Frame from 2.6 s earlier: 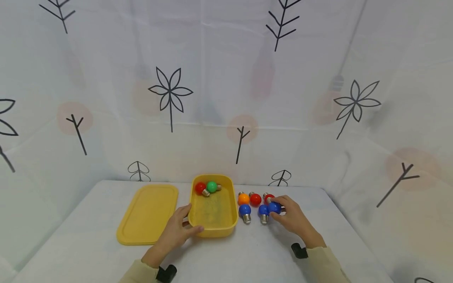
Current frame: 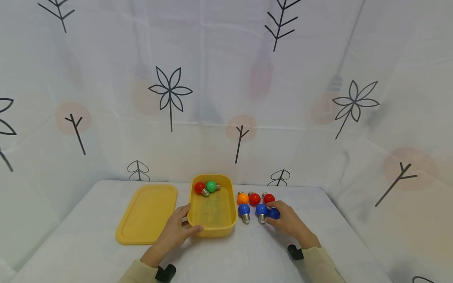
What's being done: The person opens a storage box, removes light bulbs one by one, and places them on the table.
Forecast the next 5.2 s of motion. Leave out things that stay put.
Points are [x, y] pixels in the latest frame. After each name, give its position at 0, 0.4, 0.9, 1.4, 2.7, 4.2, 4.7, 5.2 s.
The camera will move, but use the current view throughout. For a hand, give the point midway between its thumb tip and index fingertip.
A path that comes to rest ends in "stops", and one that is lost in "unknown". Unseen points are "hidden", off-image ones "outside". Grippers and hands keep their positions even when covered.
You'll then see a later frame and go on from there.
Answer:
green light bulb: [212, 186] [212, 186] [212, 186] [212, 186] [212, 186] [212, 191] [212, 192] [212, 197]
right hand: [272, 214] [268, 214] [258, 213] [242, 206] [221, 191] [215, 194] [215, 195] [214, 200]

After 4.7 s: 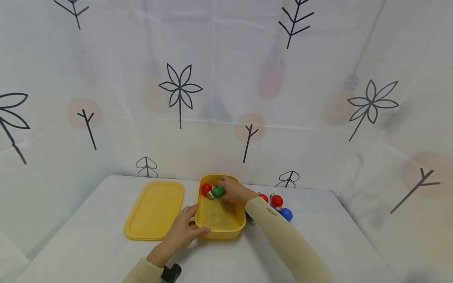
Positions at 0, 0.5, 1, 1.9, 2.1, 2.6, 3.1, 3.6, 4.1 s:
green light bulb: [219, 191] [219, 196] [220, 194] [246, 184] [257, 184] [281, 184] [289, 191] [292, 197] [290, 200]
right hand: [222, 194] [221, 199] [221, 198] [247, 186] [258, 186] [281, 186] [290, 192] [293, 198] [292, 201]

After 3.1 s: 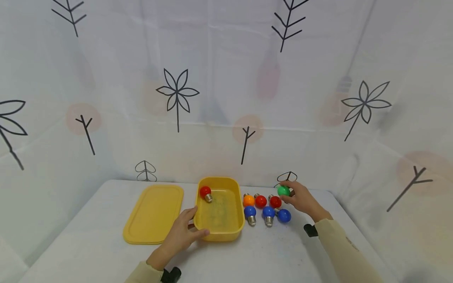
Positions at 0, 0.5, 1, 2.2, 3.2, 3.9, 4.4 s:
green light bulb: [285, 191] [287, 196] [286, 200] stops
right hand: [287, 192] [290, 198] [289, 201] [287, 193] [244, 187] [226, 185] [215, 186]

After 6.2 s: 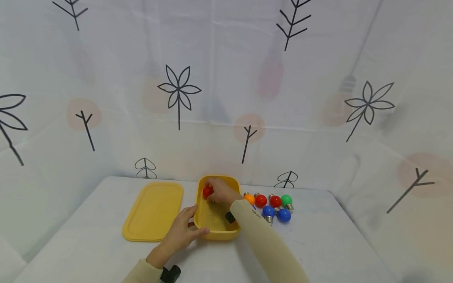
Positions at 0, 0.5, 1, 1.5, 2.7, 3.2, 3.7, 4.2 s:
red light bulb: [208, 192] [208, 188] [208, 184] [218, 186] [275, 193] [290, 201] [294, 208] hidden
right hand: [212, 193] [211, 191] [213, 186] [223, 189] [280, 195] [295, 203] [301, 210] unknown

